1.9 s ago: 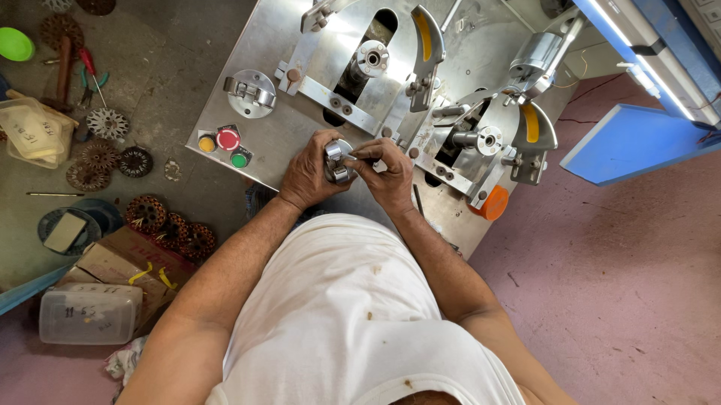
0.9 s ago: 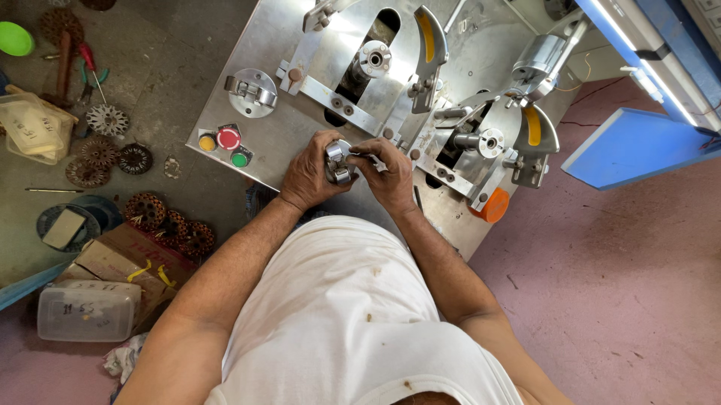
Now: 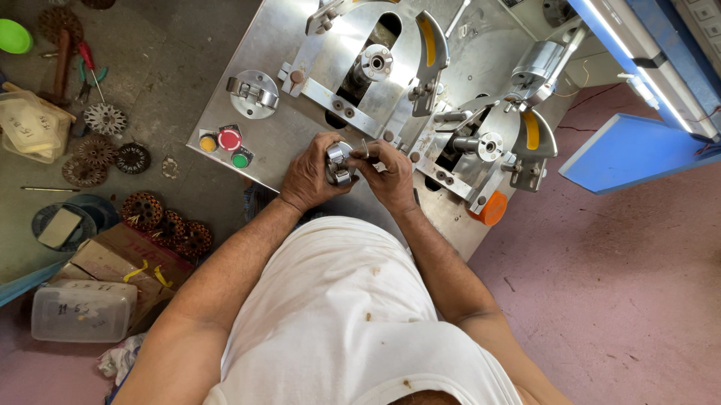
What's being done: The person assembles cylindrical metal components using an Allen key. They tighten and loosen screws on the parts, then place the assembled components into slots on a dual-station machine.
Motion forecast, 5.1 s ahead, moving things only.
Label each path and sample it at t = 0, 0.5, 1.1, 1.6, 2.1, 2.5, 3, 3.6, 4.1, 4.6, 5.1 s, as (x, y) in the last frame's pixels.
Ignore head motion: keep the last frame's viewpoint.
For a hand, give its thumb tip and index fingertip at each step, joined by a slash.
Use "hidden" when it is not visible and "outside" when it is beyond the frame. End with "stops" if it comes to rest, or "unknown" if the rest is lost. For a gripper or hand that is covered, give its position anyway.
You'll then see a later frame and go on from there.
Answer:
small silver Allen key: (360, 153) (366, 156) (360, 158) (362, 155) (361, 156) (380, 166) (350, 190) (343, 191) (341, 189) (377, 192) (382, 176)
left hand: (353, 184)/(337, 138) (353, 183)/(337, 138) (353, 182)/(341, 134) (354, 183)/(341, 136) (360, 180)/(341, 134) (348, 186)/(347, 138) (335, 196)/(367, 161) (332, 195)/(363, 163) (334, 194)/(359, 159) (326, 189)/(357, 147) (322, 184)/(336, 147)
right hand: (351, 162)/(359, 155) (349, 163)/(358, 158) (385, 166)/(365, 152) (389, 152)/(360, 141) (388, 160)/(365, 145) (387, 178)/(381, 160) (356, 200)/(356, 192) (350, 202)/(348, 194) (343, 198)/(347, 195) (378, 199)/(383, 196) (370, 182)/(378, 170)

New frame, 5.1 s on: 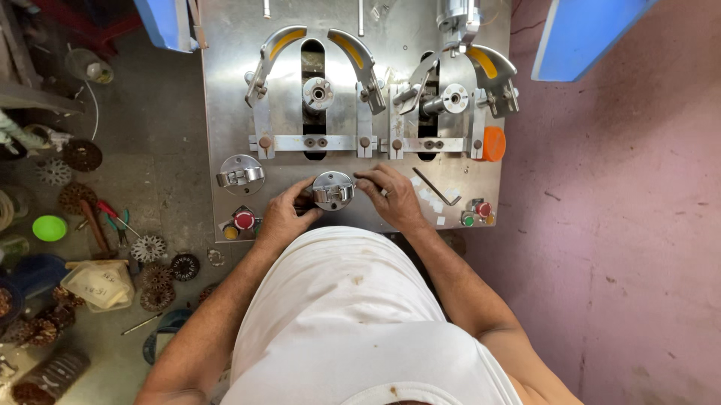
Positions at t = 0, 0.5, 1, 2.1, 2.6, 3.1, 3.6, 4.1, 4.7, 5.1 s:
cylindrical steel component with clamp head: (332, 191) (327, 185) (350, 58) (324, 17) (320, 21) (325, 23) (322, 26) outside outside outside
left hand: (321, 213)/(314, 178) (306, 204)/(312, 182) (347, 8)/(355, 36) outside outside outside outside outside (341, 172)/(340, 163) (356, 184)/(355, 178)
right hand: (354, 189)/(357, 175) (329, 201)/(330, 177) (332, 68)/(362, 48) (317, 33)/(317, 48) (313, 29)/(312, 42) (313, 25)/(312, 36) (312, 24)/(313, 36) (397, 137)/(396, 125) (387, 186)/(390, 174) (460, 192)/(466, 182)

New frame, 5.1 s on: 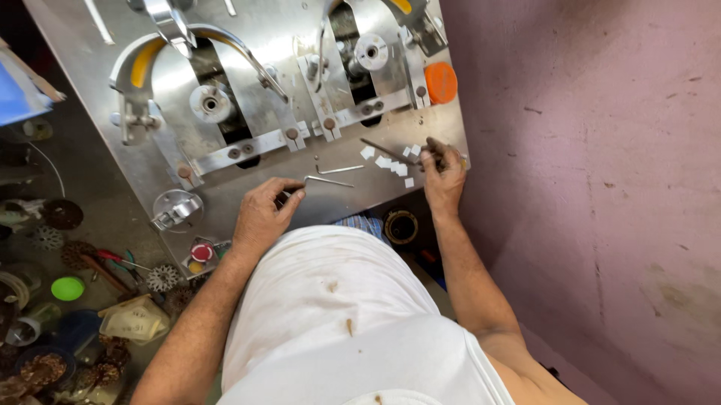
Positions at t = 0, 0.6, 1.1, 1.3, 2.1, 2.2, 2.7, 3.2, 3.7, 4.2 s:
left hand: (301, 194)/(300, 186) (311, 196)/(310, 190) (302, 187)/(299, 179) (283, 171)/(280, 164) (228, 125)/(224, 117) (225, 131)/(221, 125) (202, 153)/(199, 146) (108, 194)/(104, 189) (91, 192)/(88, 188) (121, 101)/(115, 87)
right hand: (419, 154)/(423, 141) (394, 165)/(387, 158) (391, 156)/(394, 150) (389, 140)/(394, 133) outside outside outside outside outside outside

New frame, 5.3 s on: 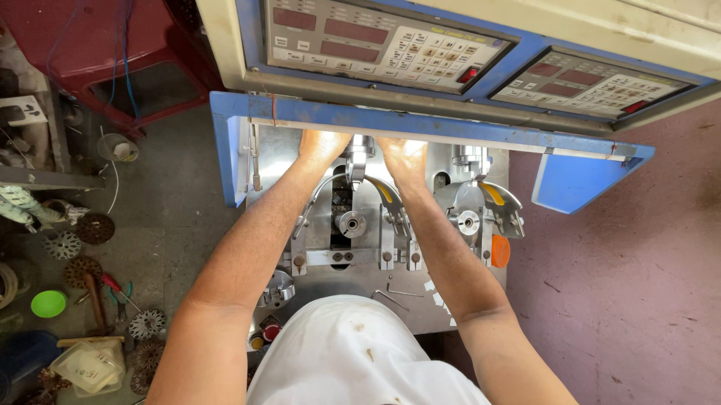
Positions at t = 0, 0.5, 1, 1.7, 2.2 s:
left hand: (355, 109)/(348, 104) (351, 114)/(352, 112) (355, 109)/(352, 103) (348, 116)/(346, 129) (346, 118)/(347, 124)

